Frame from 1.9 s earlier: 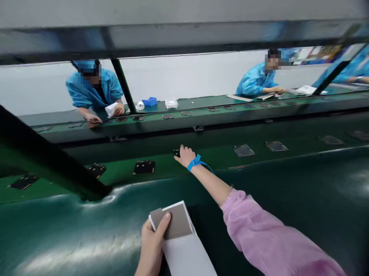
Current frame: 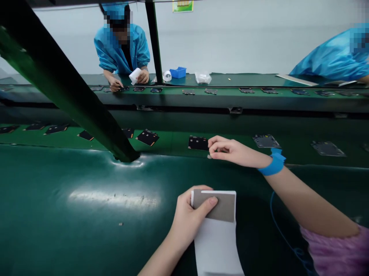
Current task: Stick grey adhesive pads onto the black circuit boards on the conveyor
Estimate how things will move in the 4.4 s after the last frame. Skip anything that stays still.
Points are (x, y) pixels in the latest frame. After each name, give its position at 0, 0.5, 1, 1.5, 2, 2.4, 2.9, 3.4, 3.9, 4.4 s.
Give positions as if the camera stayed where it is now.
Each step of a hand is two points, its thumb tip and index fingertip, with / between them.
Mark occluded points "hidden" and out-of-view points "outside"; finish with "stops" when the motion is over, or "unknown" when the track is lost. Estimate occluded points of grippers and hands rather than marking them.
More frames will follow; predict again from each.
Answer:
white backing sheet with grey adhesive pads: (216, 232) (223, 236) (224, 237) (224, 234) (225, 236) (223, 242) (223, 247) (227, 241) (225, 240) (222, 228)
black circuit board: (198, 143) (198, 143) (198, 143) (198, 143) (198, 143) (232, 143) (260, 139) (291, 143) outside outside
left hand: (214, 197)/(208, 195) (203, 192)/(209, 197) (212, 195)/(213, 200) (215, 197)/(216, 201) (217, 199)/(220, 204) (218, 209)/(225, 213) (221, 214)/(228, 218) (214, 201)/(218, 206) (216, 201)/(221, 205) (205, 191)/(191, 170)
right hand: (211, 156)/(213, 160) (214, 191)/(219, 196) (215, 188)/(221, 194) (226, 138)/(229, 143) (232, 139)/(234, 135) (220, 144)/(229, 138) (254, 133)/(252, 140) (258, 148)/(254, 149) (220, 200)/(223, 205) (217, 138)/(218, 142)

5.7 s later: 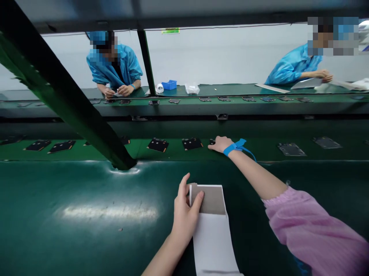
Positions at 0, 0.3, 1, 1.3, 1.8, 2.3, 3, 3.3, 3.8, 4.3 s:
black circuit board: (213, 143) (226, 142) (274, 140) stops
black circuit board: (192, 143) (192, 143) (192, 143) (192, 143) (192, 143) (192, 143) (192, 143) (192, 143) (238, 138) (252, 139)
left hand: (199, 191)/(189, 174) (199, 188)/(195, 181) (206, 194)/(205, 194) (204, 193)/(202, 193) stops

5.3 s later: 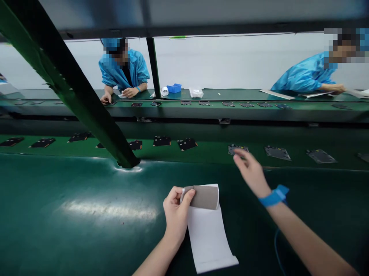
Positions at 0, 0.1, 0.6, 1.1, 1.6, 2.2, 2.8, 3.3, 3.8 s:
white backing sheet with grey adhesive pads: (206, 225) (207, 222) (217, 228) (217, 231) (214, 230) (208, 211) (208, 217) (206, 213) (205, 206)
left hand: (192, 188)/(186, 200) (193, 190)/(187, 200) (205, 199)/(198, 202) (207, 199)/(205, 205) (208, 199)/(205, 205) (205, 193)/(202, 201) (204, 192)/(202, 199) (202, 191)/(200, 199) (201, 188)/(199, 197)
right hand: (234, 158)/(233, 152) (217, 179)/(212, 171) (219, 194)/(220, 203) (226, 200)/(221, 197) (230, 187)/(229, 194) (216, 139)/(216, 141) (212, 183)/(215, 187) (209, 144)/(210, 148) (209, 138)/(210, 139)

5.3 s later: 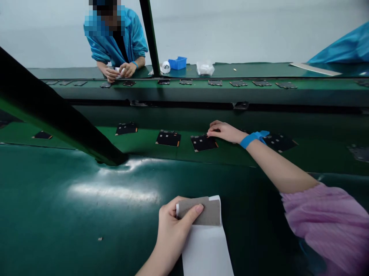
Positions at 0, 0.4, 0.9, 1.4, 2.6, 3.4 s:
white backing sheet with grey adhesive pads: (204, 236) (203, 238) (204, 251) (204, 241) (205, 257) (199, 233)
right hand: (206, 133)/(208, 137) (211, 134)/(213, 133) (206, 198)/(211, 202) (201, 139)/(203, 143) (200, 196)/(207, 201) (178, 126)/(180, 128)

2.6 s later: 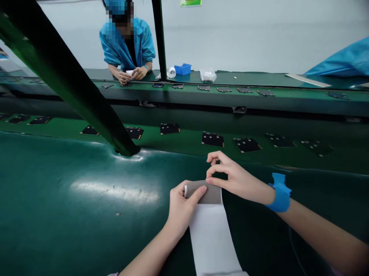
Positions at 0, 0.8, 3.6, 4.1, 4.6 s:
white backing sheet with grey adhesive pads: (210, 224) (204, 208) hidden hidden (214, 204)
black circuit board: (247, 144) (247, 144) (350, 140) outside outside
black circuit board: (213, 139) (213, 139) (213, 139) (306, 132) (340, 142)
right hand: (205, 178)/(211, 183) (184, 125)/(186, 127) (353, 144)/(341, 147) (263, 144)/(271, 141) unknown

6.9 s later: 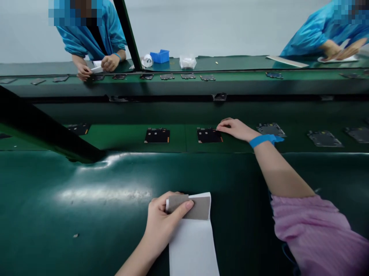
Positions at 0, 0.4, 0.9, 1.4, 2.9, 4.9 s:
white backing sheet with grey adhesive pads: (191, 232) (193, 231) (189, 243) (188, 240) (187, 240) (188, 235)
right hand: (215, 128)/(215, 132) (218, 130)/(220, 131) (181, 193)/(186, 198) (183, 152)/(187, 157) (274, 118)/(282, 111) unknown

